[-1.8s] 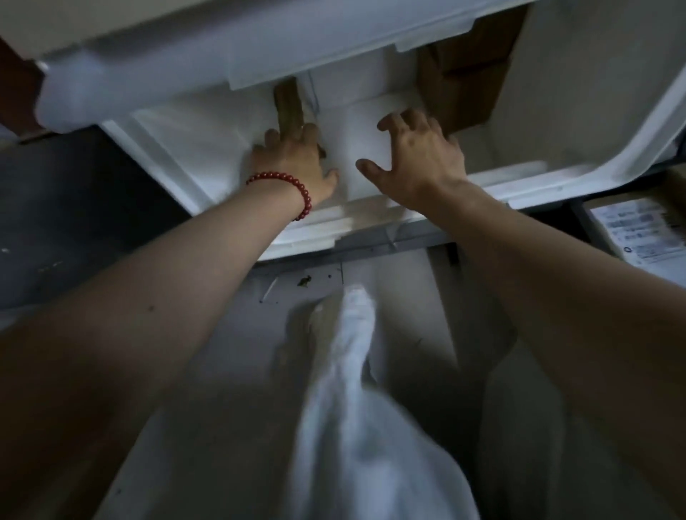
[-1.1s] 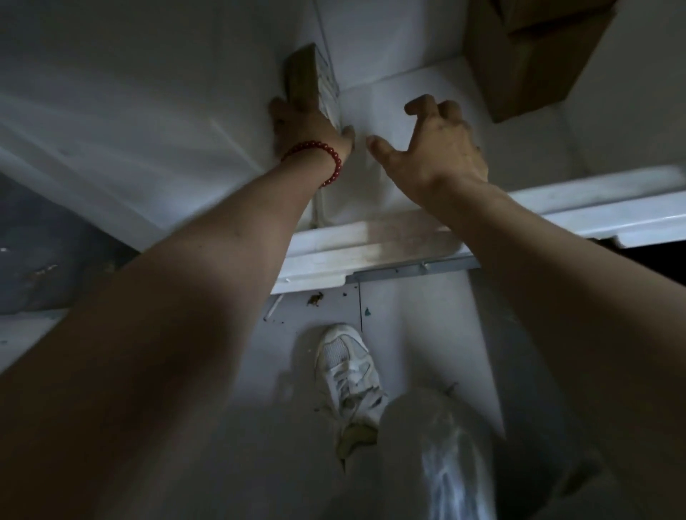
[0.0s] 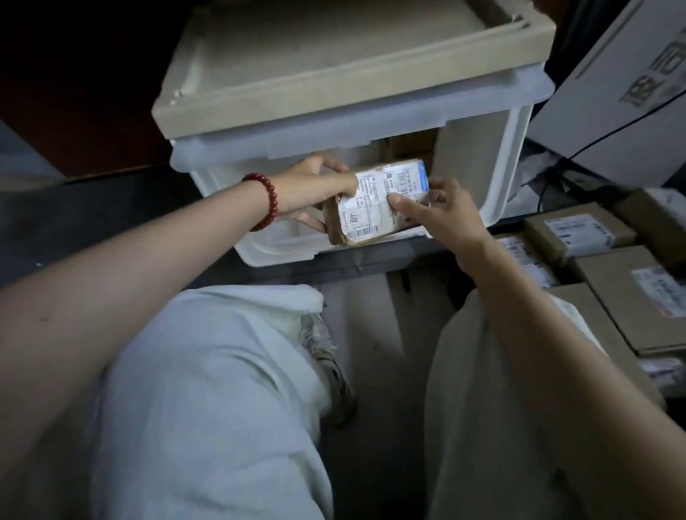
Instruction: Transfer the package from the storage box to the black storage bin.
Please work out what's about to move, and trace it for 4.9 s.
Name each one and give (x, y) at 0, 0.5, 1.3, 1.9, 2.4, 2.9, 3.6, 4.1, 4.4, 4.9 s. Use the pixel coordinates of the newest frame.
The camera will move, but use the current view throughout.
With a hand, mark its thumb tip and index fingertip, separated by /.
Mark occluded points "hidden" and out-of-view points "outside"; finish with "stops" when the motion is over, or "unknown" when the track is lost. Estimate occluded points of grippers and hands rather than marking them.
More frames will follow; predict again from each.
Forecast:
flat taped parcel with blue-cornered label: (377, 202) (363, 231) (337, 232) (333, 230) (340, 230) (344, 220) (663, 228) outside outside outside
left hand: (354, 193)/(352, 173) (328, 223)/(313, 231) (303, 219)/(282, 219) (303, 221)/(285, 219) (322, 242)/(292, 219) (325, 246)/(304, 215) (605, 187)/(542, 170) outside outside outside/(675, 491)
right hand: (389, 197)/(411, 188) (376, 219)/(403, 195) (356, 243)/(384, 204) (364, 227)/(381, 227) (378, 211)/(394, 213) (374, 219)/(397, 214) outside/(670, 210) outside outside outside

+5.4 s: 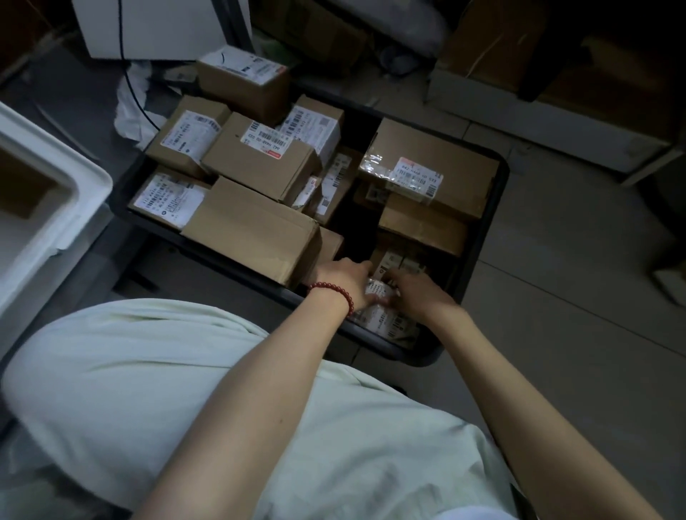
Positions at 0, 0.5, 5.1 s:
left hand: (380, 294)/(365, 265) (311, 202)/(296, 195) unknown
right hand: (376, 299)/(379, 278) (354, 221)/(360, 202) unknown

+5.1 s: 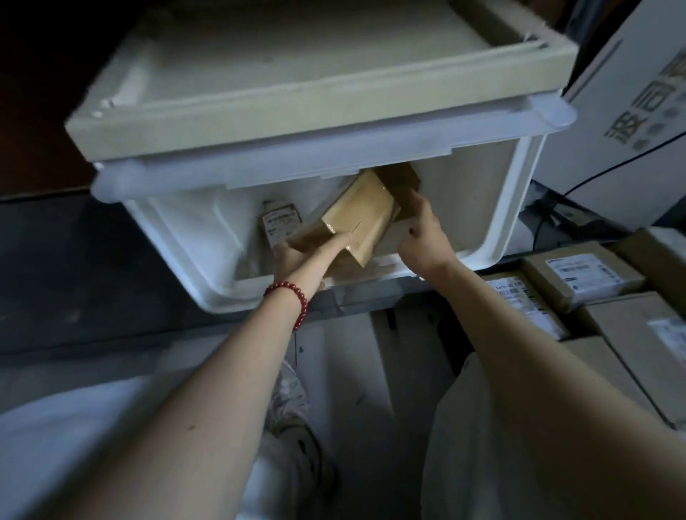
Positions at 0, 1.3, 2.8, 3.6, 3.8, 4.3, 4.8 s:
wide cardboard box with white label: hidden (328, 313) (324, 287) (331, 300) (321, 299) (324, 309) (348, 309)

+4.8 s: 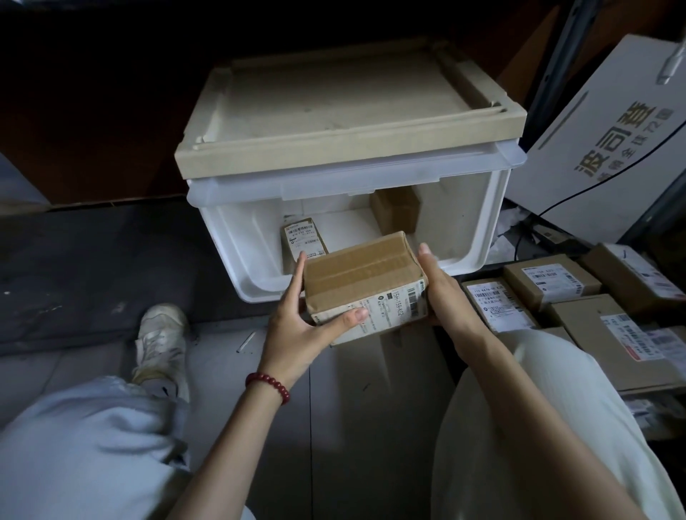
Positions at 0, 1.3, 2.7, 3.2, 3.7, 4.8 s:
wide cardboard box with white label: (364, 287) outside outside outside outside outside
left hand: (364, 313)/(307, 249) outside outside outside outside outside
right hand: (421, 242)/(388, 262) outside outside outside outside outside

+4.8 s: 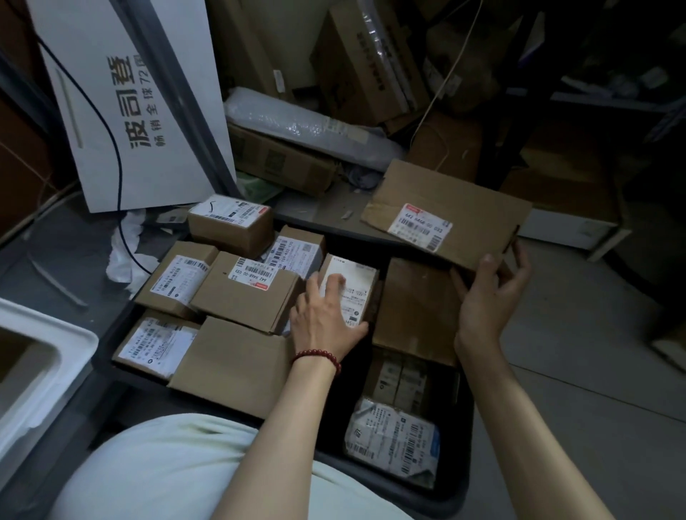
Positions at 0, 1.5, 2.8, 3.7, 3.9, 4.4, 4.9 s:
wide cardboard box with white label: (347, 292) (303, 321) hidden hidden hidden hidden hidden
large flat cardboard box with small label: (445, 214) (408, 294) hidden hidden hidden hidden hidden
left hand: (365, 319)/(340, 280) (260, 334)/(217, 304) outside outside outside outside outside
right hand: (489, 255)/(515, 242) (286, 319)/(302, 277) outside outside outside outside outside

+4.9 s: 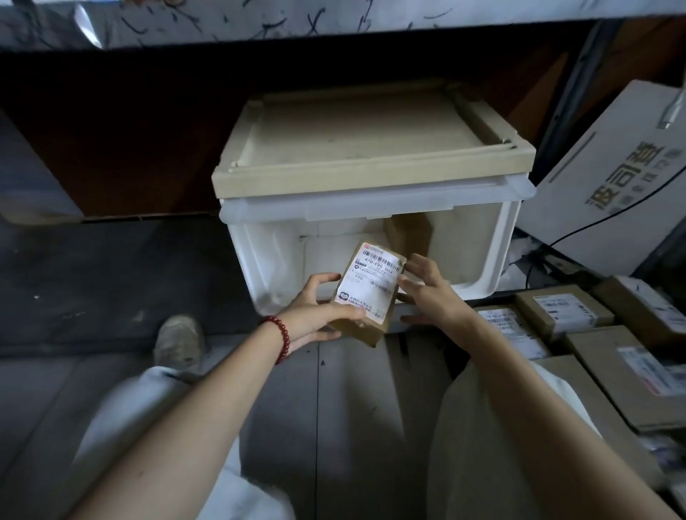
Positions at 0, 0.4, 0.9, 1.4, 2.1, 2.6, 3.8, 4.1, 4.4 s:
narrow cardboard box with red-marked label: (370, 289) (371, 285) (387, 272) (363, 275) (364, 271) (372, 277) (361, 269) (362, 272) (376, 289)
left hand: (366, 313)/(346, 277) (351, 299)/(329, 261) (380, 295)/(353, 243) (326, 266)/(313, 253) (330, 269)/(318, 272) (351, 272)/(321, 274) (342, 275)/(314, 259) (338, 278)/(313, 261) (351, 277)/(328, 275)
right hand: (396, 274)/(409, 253) (402, 270)/(407, 254) (435, 253)/(428, 263) (420, 249)/(406, 261) (415, 247)/(401, 252) (419, 245)/(407, 251) (407, 247)/(395, 255) (391, 258)/(383, 263) (396, 262)/(408, 268)

